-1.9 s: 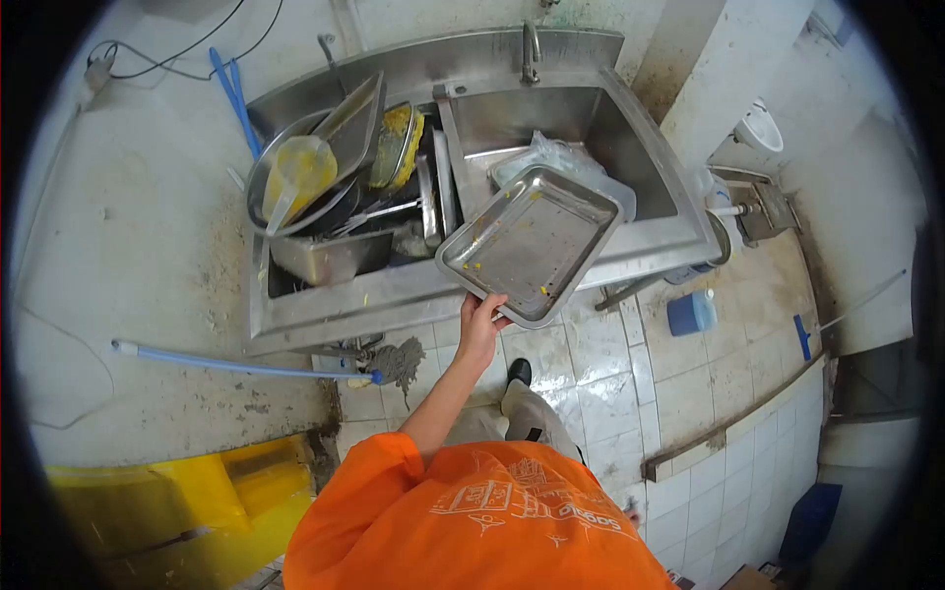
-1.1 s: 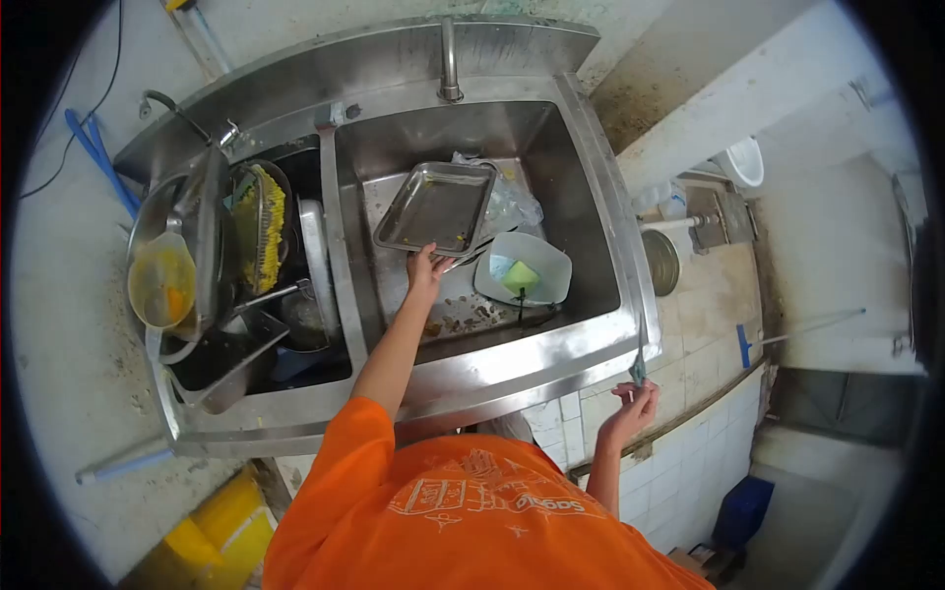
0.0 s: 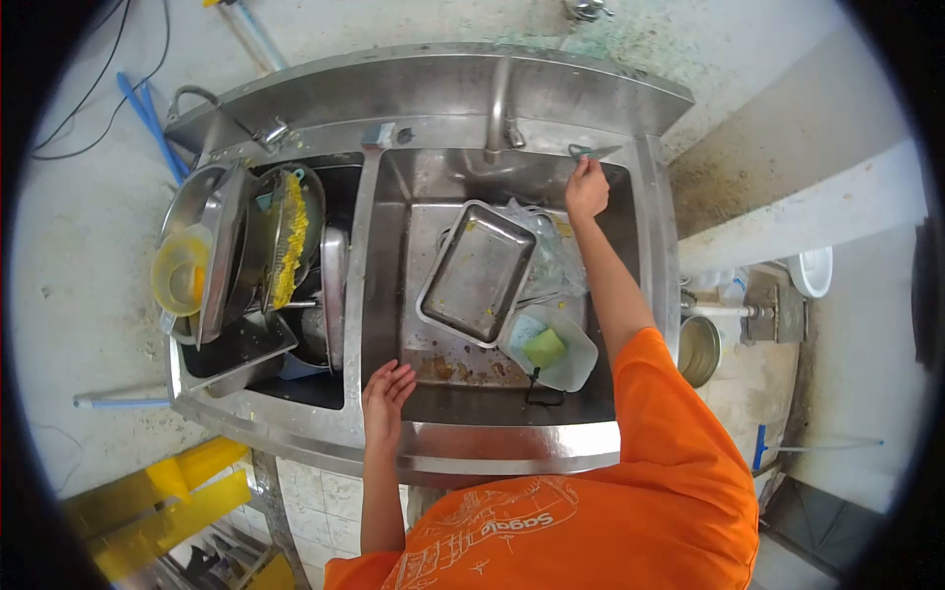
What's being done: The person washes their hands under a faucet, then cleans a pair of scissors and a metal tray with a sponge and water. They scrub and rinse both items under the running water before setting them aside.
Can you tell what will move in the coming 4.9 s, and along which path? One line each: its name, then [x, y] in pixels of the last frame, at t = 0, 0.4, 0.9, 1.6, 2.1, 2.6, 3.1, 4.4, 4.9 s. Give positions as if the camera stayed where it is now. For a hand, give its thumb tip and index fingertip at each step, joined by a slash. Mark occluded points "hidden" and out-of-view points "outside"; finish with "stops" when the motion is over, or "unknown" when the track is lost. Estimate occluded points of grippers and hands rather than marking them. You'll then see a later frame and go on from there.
left hand: [386, 374]/[396, 363] [377, 382]/[385, 371] [416, 304]/[424, 297] [490, 183]/[498, 197] [464, 169]/[470, 169] [496, 195]/[503, 209] [477, 181]/[498, 189] [499, 187]/[513, 190] [428, 203]/[475, 186]
right hand: [582, 157]/[586, 166] [534, 129]/[544, 147] [498, 146]/[500, 158] [490, 219]/[498, 183] [526, 210]/[506, 193] [530, 207]/[534, 173] [505, 207]/[505, 175] [536, 353]/[539, 348] [556, 325]/[548, 312]

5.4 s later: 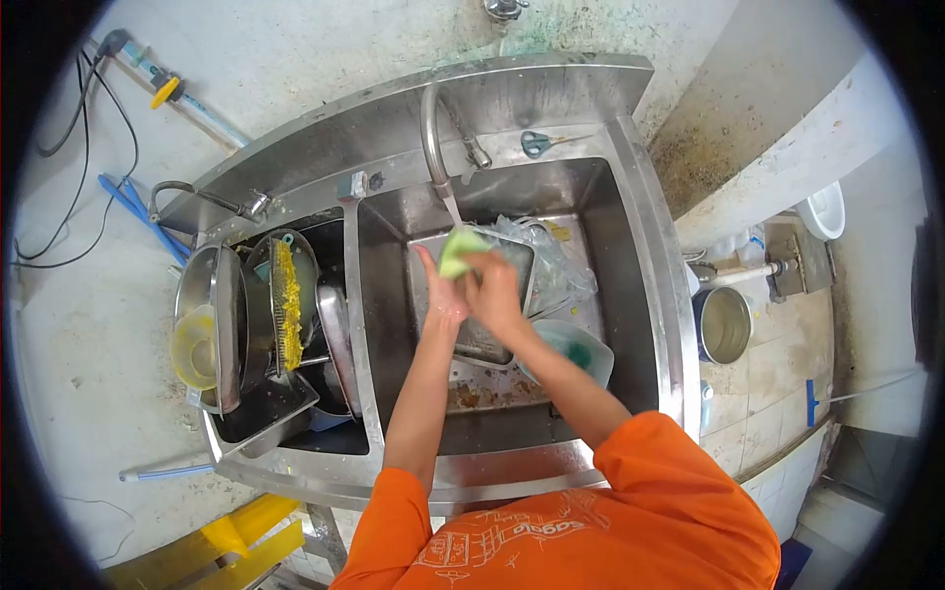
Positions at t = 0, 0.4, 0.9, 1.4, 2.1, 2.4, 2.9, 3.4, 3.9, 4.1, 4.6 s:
teal-handled scissors: [546, 142] [546, 142] [546, 142] [546, 142] [546, 142] [546, 142] [546, 142] [546, 142] [553, 139] [546, 142] [496, 276]
yellow-green sponge: [462, 251] [461, 251] [442, 261] [431, 248] [432, 278] [443, 247] [458, 210] [494, 303] [590, 362] [607, 365] [525, 262]
left hand: [416, 247]/[472, 232] [415, 245]/[468, 227] [424, 238]/[455, 214] [416, 232]/[435, 206] [422, 259]/[445, 238] [429, 228]/[465, 215] [442, 201]/[475, 205] [489, 177]/[492, 198] [546, 153]/[547, 139] [533, 156]/[532, 146] [489, 284]/[493, 273]
right hand: [474, 265]/[468, 251] [475, 265]/[469, 251] [455, 253]/[452, 229] [459, 268]/[448, 249] [475, 290]/[458, 259] [448, 232]/[455, 209] [465, 208]/[463, 207] [503, 279]/[479, 288] [600, 346]/[570, 337] [617, 349]/[587, 341] [525, 240]/[512, 244]

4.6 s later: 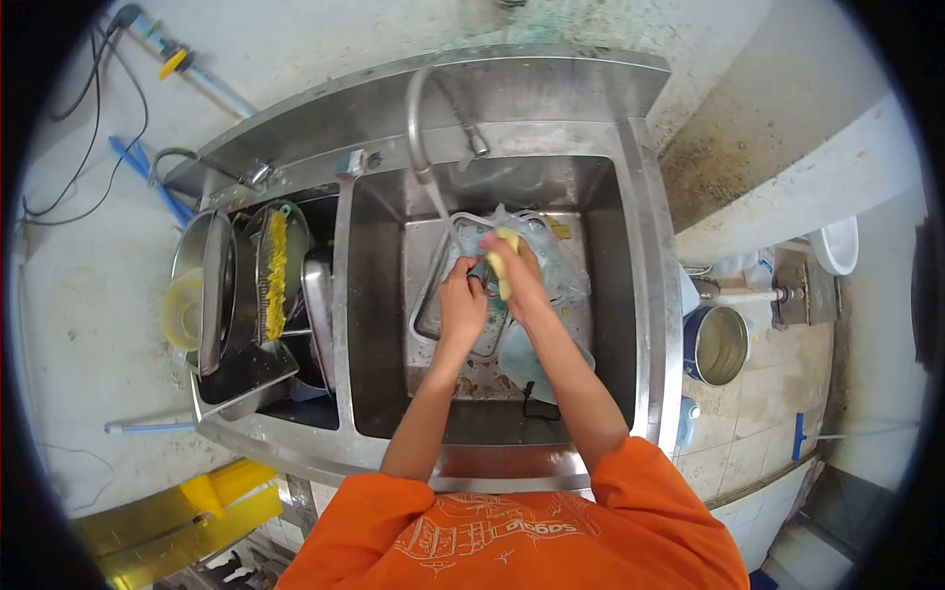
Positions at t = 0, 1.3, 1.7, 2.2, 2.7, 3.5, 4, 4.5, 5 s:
teal-handled scissors: [478, 268] [442, 266] [460, 256] [463, 247] [447, 258] [433, 267] [437, 276] [452, 258] [453, 255]
yellow-green sponge: [503, 258] [442, 251] [464, 222] [465, 214] [458, 210] [455, 238] [454, 267] [468, 249] [465, 229]
left hand: [470, 276]/[476, 264] [448, 274]/[451, 270] [466, 261]/[469, 256] [465, 255]/[470, 250] [452, 266]/[453, 262] [442, 283]/[442, 278] [440, 286]/[443, 284] [459, 272]/[459, 270] [457, 264]/[459, 261]
right hand: [510, 235]/[499, 237] [462, 257]/[454, 239] [480, 241]/[469, 228] [486, 238]/[467, 223] [476, 228]/[463, 214] [450, 225]/[447, 221] [450, 253]/[443, 261] [470, 234]/[458, 240] [459, 225]/[456, 224]

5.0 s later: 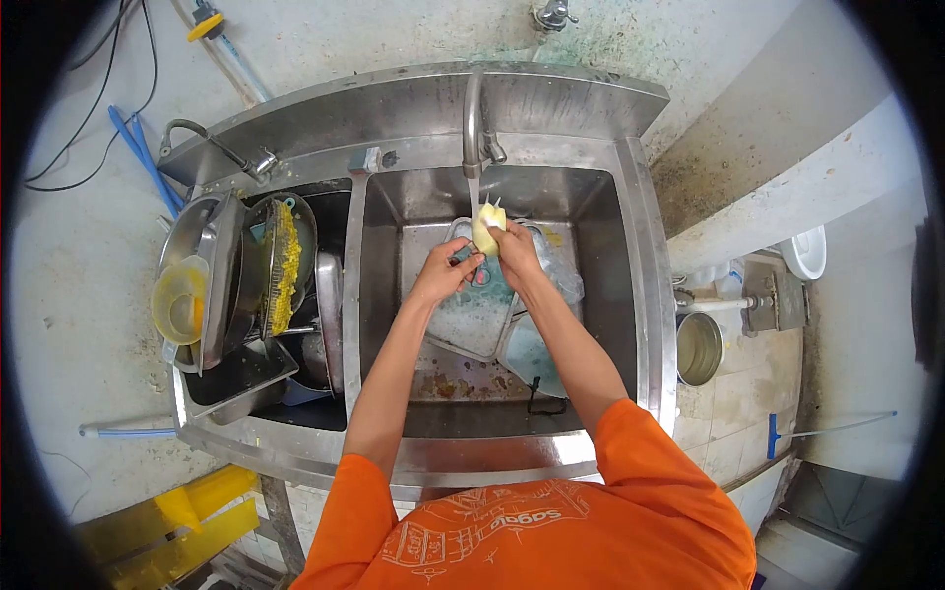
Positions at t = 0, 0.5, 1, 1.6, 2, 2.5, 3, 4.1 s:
teal-handled scissors: [478, 251] [448, 250] [476, 261] [457, 259] [463, 261] [463, 255] [459, 243] [455, 227]
yellow-green sponge: [489, 227] [525, 216] [492, 248] [520, 238] [517, 258] [480, 246] [473, 223] [551, 237]
left hand: [483, 259]/[483, 256] [457, 266]/[458, 268] [478, 272]/[481, 268] [471, 277]/[473, 279] [460, 274]/[458, 277] [464, 263]/[470, 271] [454, 250]/[461, 258] [450, 240]/[451, 242]
right hand: [484, 223]/[479, 223] [523, 201]/[515, 205] [480, 242]/[480, 246] [512, 225]/[508, 233] [496, 277]/[501, 261] [486, 259]/[486, 238] [487, 234]/[484, 218] [556, 232]/[555, 229]

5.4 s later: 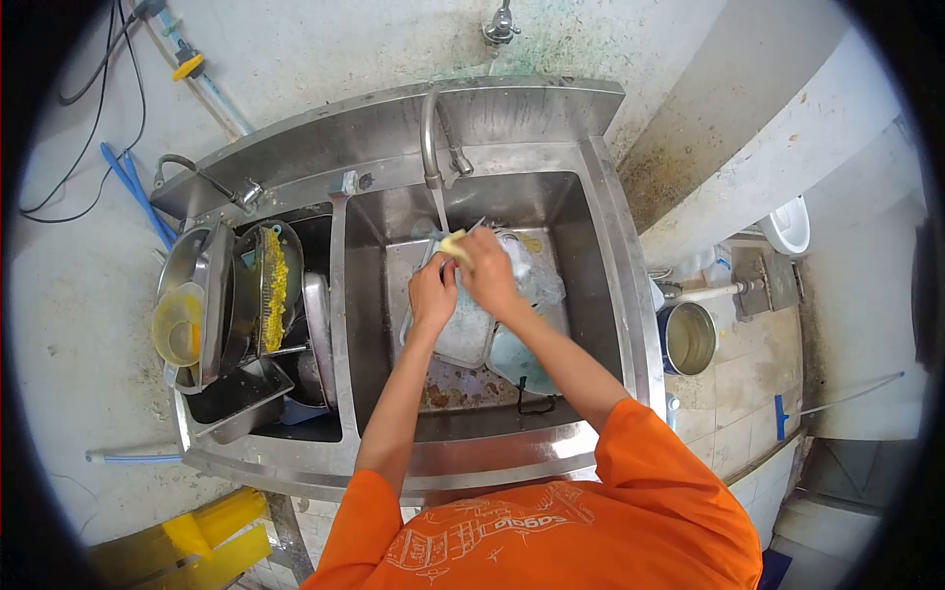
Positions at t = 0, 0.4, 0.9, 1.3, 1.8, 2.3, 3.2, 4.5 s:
teal-handled scissors: [458, 245] [448, 264] [440, 262] [446, 237] [442, 239] [449, 255] [453, 277] [453, 277]
yellow-green sponge: [456, 246] [468, 238] [461, 242] [527, 357] [520, 358] [508, 264] [452, 249] [457, 261]
left hand: [453, 263]/[452, 261] [458, 286]/[457, 283] [454, 267]/[459, 269] [447, 235]/[453, 245] [446, 242]/[449, 245] [453, 260]/[458, 265] [447, 285]/[452, 288] [451, 285]/[456, 284]
right hand: [473, 252]/[470, 239] [473, 228]/[481, 222] [454, 233]/[465, 241] [521, 348]/[524, 342] [519, 365]/[526, 357] [502, 281]/[507, 263] [463, 269]/[457, 256] [476, 277]/[472, 263]

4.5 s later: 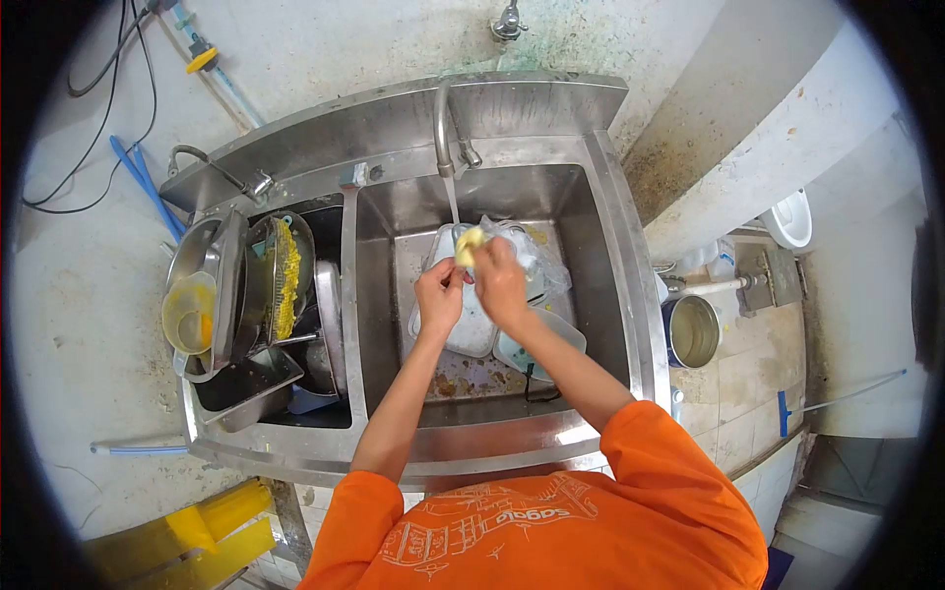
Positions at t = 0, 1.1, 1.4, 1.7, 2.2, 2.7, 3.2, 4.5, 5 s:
teal-handled scissors: [464, 263] [452, 239] [470, 226] [453, 243] [464, 247] [475, 253] [465, 236] [466, 205] [481, 209]
yellow-green sponge: [468, 246] [530, 344] [525, 237] [468, 221] [472, 220] [484, 213] [489, 221] [536, 331] [538, 345]
left hand: [461, 271]/[467, 269] [451, 242]/[454, 239] [474, 239]/[478, 239] [455, 245]/[462, 245] [462, 257]/[468, 258] [464, 253]/[471, 251] [463, 255]/[467, 253] [464, 214]/[473, 223] [470, 203]/[480, 217]
right hand: [486, 262]/[483, 248] [535, 346]/[535, 342] [531, 261]/[528, 243] [482, 249]/[469, 230] [483, 246]/[472, 230] [493, 238]/[481, 219] [478, 221]/[479, 222] [548, 324]/[548, 322] [508, 244]/[507, 239]

